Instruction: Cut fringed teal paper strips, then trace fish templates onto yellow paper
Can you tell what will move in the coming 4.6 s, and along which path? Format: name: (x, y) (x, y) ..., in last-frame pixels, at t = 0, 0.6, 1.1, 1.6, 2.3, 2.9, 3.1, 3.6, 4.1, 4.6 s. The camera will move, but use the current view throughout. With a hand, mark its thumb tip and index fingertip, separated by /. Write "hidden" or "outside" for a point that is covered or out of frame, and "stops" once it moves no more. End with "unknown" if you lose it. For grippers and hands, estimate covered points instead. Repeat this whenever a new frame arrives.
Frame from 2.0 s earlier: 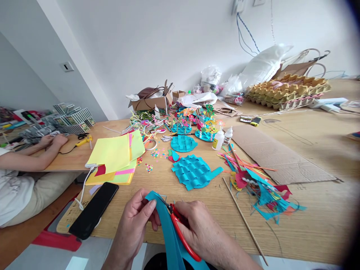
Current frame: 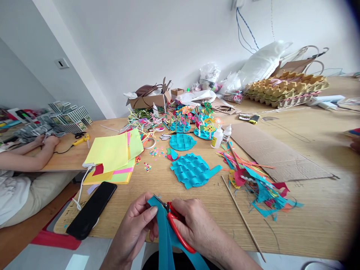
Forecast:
red-handled scissors: (174, 220) (174, 213) (172, 213) (170, 215) (177, 204) (187, 215) (188, 210) (184, 200) (189, 206) (194, 201)
stack of teal paper strips: (165, 237) (161, 236) (158, 237) (161, 236) (171, 228) (163, 209) (164, 205) (159, 196) (147, 187) (151, 198)
left hand: (160, 207)/(156, 207) (151, 202)/(151, 205) (149, 203)/(148, 204) (154, 204)/(153, 204) (146, 190)/(144, 194) (141, 180)/(136, 182) (140, 178)/(136, 180) (164, 196)/(163, 201) (158, 192)/(155, 194) (156, 198)/(154, 198)
right hand: (167, 216)/(179, 224) (161, 211)/(175, 218) (162, 211)/(174, 218) (162, 213)/(173, 219) (166, 211)/(170, 213) (176, 221)/(180, 221) (176, 216)/(181, 217) (173, 207)/(178, 208) (179, 211)/(184, 213) (181, 196)/(190, 206)

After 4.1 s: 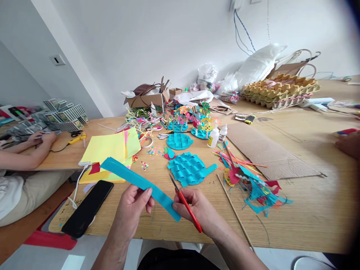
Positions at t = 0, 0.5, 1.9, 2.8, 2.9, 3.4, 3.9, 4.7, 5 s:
red-handled scissors: (185, 203) (189, 198) (177, 216) (197, 219) (204, 219) (203, 217) (217, 212) (211, 211) (211, 211)
stack of teal paper strips: (144, 184) (148, 195) (152, 197) (119, 183) (118, 180) (125, 177) (113, 181) (126, 198) (126, 201)
left hand: (155, 189)/(151, 192) (153, 195)/(151, 195) (155, 196)/(152, 198) (127, 185)/(124, 187) (128, 185)/(125, 187) (137, 182)/(135, 184) (126, 191)/(122, 193) (131, 201)/(129, 204) (129, 202)/(131, 205)
right hand: (175, 208)/(180, 209) (177, 193)/(185, 203) (166, 207)/(178, 221) (198, 211)/(203, 219) (205, 212)/(209, 221) (200, 209)/(205, 219) (222, 212)/(225, 215) (182, 202)/(181, 203) (174, 200)/(173, 203)

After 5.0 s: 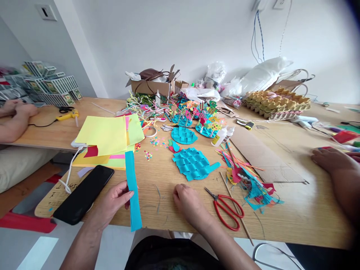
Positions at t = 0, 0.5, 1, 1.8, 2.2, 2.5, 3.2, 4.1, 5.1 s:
right hand: (180, 192)/(177, 195) (179, 191)/(177, 193) (165, 188)/(164, 190) (152, 203)/(152, 202) (167, 190)/(165, 192) (183, 188)/(181, 192) (180, 193)/(176, 194) (170, 193)/(167, 195) (177, 198)/(174, 200)

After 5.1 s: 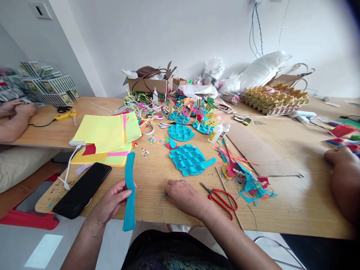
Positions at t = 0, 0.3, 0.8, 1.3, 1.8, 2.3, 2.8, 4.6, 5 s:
stack of teal paper strips: (130, 191) (130, 191) (130, 190) (129, 189) (129, 190) (130, 189) (129, 189) hidden (159, 181)
bunch of thin teal paper trimmings: (164, 197) (174, 202) (195, 212) (198, 219) (196, 220) (168, 208) (160, 210) hidden hidden
right hand: (172, 193)/(170, 195) (171, 193)/(168, 197) (199, 207)/(198, 211) (208, 215)/(202, 220) (201, 215)/(200, 219) (172, 204)/(173, 206) (164, 210)/(166, 209) (261, 172)/(256, 174) (247, 172)/(246, 169)

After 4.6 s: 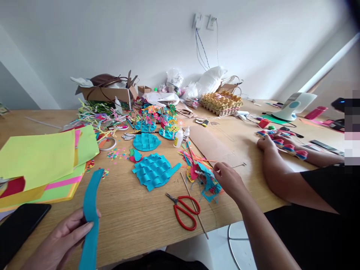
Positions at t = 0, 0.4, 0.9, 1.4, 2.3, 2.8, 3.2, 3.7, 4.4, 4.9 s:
stack of teal paper strips: hidden (111, 210) (120, 202) (112, 212) (120, 210) (121, 213) (120, 214) (115, 206) (117, 207) (127, 196)
right hand: (216, 170)/(213, 172) (203, 173)/(203, 171) (136, 210)/(134, 219) (147, 209)/(143, 212) (151, 208)/(147, 210) (152, 207)/(148, 210) (152, 208)/(150, 213) (141, 216)/(146, 224) (137, 222)/(144, 226) (146, 213)/(150, 216)

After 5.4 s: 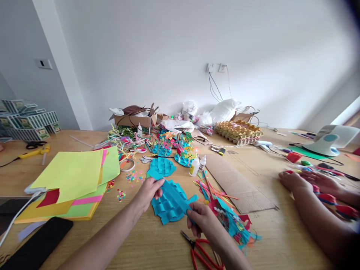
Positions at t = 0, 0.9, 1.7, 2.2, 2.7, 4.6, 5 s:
stack of teal paper strips: (175, 197) (183, 182) (186, 176) (183, 171) (183, 174) stops
left hand: (167, 179)/(163, 187) (177, 169)/(177, 169) (184, 166)/(182, 165) (166, 169)/(164, 165) (141, 210)/(139, 197) (79, 206)/(86, 193) (121, 207)/(124, 197)
right hand: (185, 211)/(188, 216) (188, 189)/(190, 192) (187, 181)/(186, 184) (185, 181)/(185, 183) (188, 185)/(188, 187) unknown

